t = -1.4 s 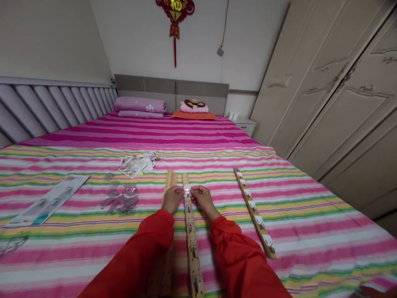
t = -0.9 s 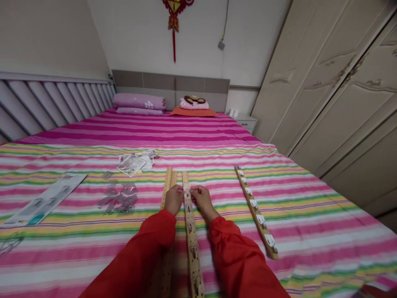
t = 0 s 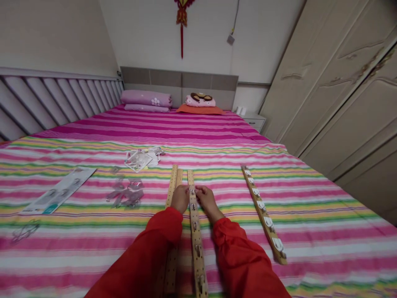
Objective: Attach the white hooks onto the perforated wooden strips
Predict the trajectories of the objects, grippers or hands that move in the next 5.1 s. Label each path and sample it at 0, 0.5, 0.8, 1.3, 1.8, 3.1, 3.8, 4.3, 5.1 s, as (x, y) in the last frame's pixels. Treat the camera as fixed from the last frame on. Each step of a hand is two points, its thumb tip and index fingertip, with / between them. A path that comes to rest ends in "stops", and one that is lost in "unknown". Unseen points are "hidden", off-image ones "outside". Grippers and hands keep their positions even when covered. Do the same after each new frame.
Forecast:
clear adhesive hook: hidden hidden hidden (127, 195) (133, 201) (144, 216) (172, 210) (178, 215) (191, 178)
right hand: (195, 190)/(195, 188) (198, 187)/(198, 191) (200, 189)/(200, 193) (203, 196)/(201, 199) (203, 199)/(202, 199) (152, 210)/(150, 213) (180, 205)/(183, 205) (178, 225)/(180, 220) (194, 176)/(195, 178)

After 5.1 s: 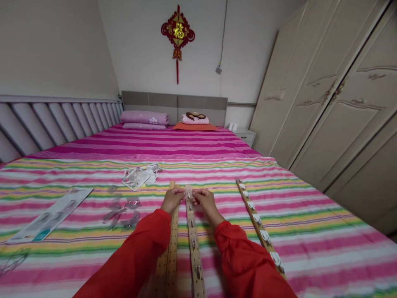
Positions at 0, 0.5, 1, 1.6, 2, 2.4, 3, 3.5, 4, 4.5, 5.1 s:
perforated wooden strip with clear hooks: (193, 238) (193, 238) (193, 238) (193, 238) (193, 238) (193, 238) (193, 238) (193, 238) (193, 238) (196, 243) (230, 222)
clear adhesive hook: (189, 194) (189, 185) (190, 187) (191, 188) (191, 189) (243, 206) stops
right hand: (192, 192)/(193, 193) (192, 192)/(192, 195) (192, 193)/(192, 195) (191, 195)/(193, 195) (191, 196)/(193, 196) (196, 197)/(196, 201) (220, 274)/(216, 277) outside outside outside (248, 286)/(244, 278)

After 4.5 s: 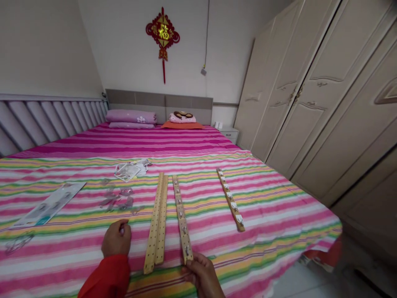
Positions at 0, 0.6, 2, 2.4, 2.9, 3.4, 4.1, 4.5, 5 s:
perforated wooden strip with clear hooks: (181, 216) (207, 199) (222, 198) stops
perforated wooden strip: (163, 215) (163, 215) (163, 215) (163, 215) (163, 216) (174, 217) stops
clear adhesive hook: (135, 210) (135, 210) (135, 210) (135, 210) (135, 210) (135, 210) (134, 211) (139, 213) (165, 233)
left hand: (126, 224)/(127, 221) (127, 224)/(127, 221) (125, 225)/(127, 221) (126, 225)/(128, 222) (125, 226)/(128, 222) (125, 225)/(127, 222) (129, 213)/(130, 213) (139, 222)/(136, 222) (164, 242)/(161, 246)
right hand: (186, 261)/(186, 258) (216, 233)/(214, 231) (229, 229)/(230, 230) (180, 246)/(181, 256) (164, 253)/(164, 257) (178, 255)/(177, 260) (191, 254)/(190, 261) (184, 248)/(184, 253) (179, 250)/(182, 241)

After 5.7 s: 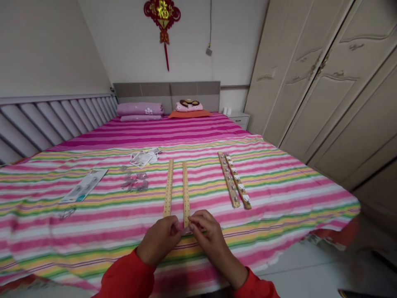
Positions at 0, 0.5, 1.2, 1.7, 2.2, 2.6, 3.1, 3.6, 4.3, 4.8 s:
left hand: (179, 231)/(177, 235) (178, 226)/(182, 231) (184, 224)/(185, 216) (187, 220)/(186, 218) (186, 221)/(187, 218) (184, 222)/(187, 219) (183, 222)/(185, 218) (185, 212)/(183, 211) (184, 216)/(184, 213) (144, 183)/(142, 188)
right hand: (193, 225)/(187, 220) (196, 225)/(195, 218) (194, 226)/(193, 227) (191, 220)/(193, 219) (191, 220)/(194, 221) (190, 221)/(194, 222) (191, 220)/(193, 223) (189, 225)/(192, 225) (188, 225)/(192, 224) (197, 217)/(198, 221)

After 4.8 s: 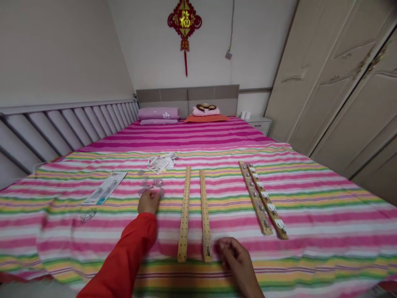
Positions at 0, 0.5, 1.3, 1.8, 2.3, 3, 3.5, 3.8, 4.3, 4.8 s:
clear adhesive hook: (154, 191) (152, 191) (194, 232) (206, 250) (206, 242) (206, 235) (207, 221) (207, 222) stops
left hand: (161, 191)/(158, 196) (157, 191)/(157, 194) (187, 229)/(189, 226) (199, 247)/(198, 250) (196, 240)/(201, 246) (206, 234)/(204, 234) (209, 219)/(204, 218) (204, 219)/(203, 217) stops
right hand: (221, 243)/(220, 246) (219, 239)/(218, 244) (209, 236)/(206, 234) (215, 246)/(209, 238) (215, 248)/(212, 243) (213, 238)/(211, 238) (212, 223)/(213, 224) stops

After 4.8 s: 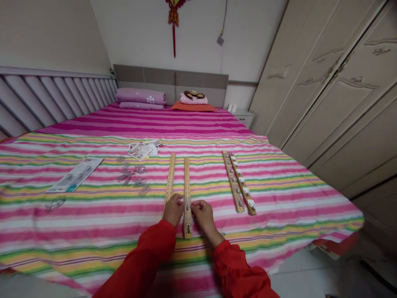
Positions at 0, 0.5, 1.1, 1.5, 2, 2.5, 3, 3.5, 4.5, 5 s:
clear adhesive hook: (145, 189) (145, 189) (143, 190) (148, 191) (177, 201) (185, 209) (188, 201) (188, 203) (188, 207) (190, 189)
left hand: (185, 204)/(184, 199) (185, 205)/(187, 202) (142, 192)/(139, 191) (147, 194)/(148, 194) (168, 210)/(173, 208) (179, 215)/(184, 216) (183, 195)/(182, 194) (186, 199)/(184, 201) (183, 196)/(183, 195) (189, 189)/(186, 188)
right hand: (191, 205)/(192, 206) (190, 205)/(193, 206) (194, 201)/(195, 209) (196, 201)/(196, 208) (190, 202)/(189, 206) (189, 207)/(189, 213) (193, 199)/(194, 203) (188, 207)/(193, 194) (194, 204)/(195, 205) (193, 191)/(195, 193)

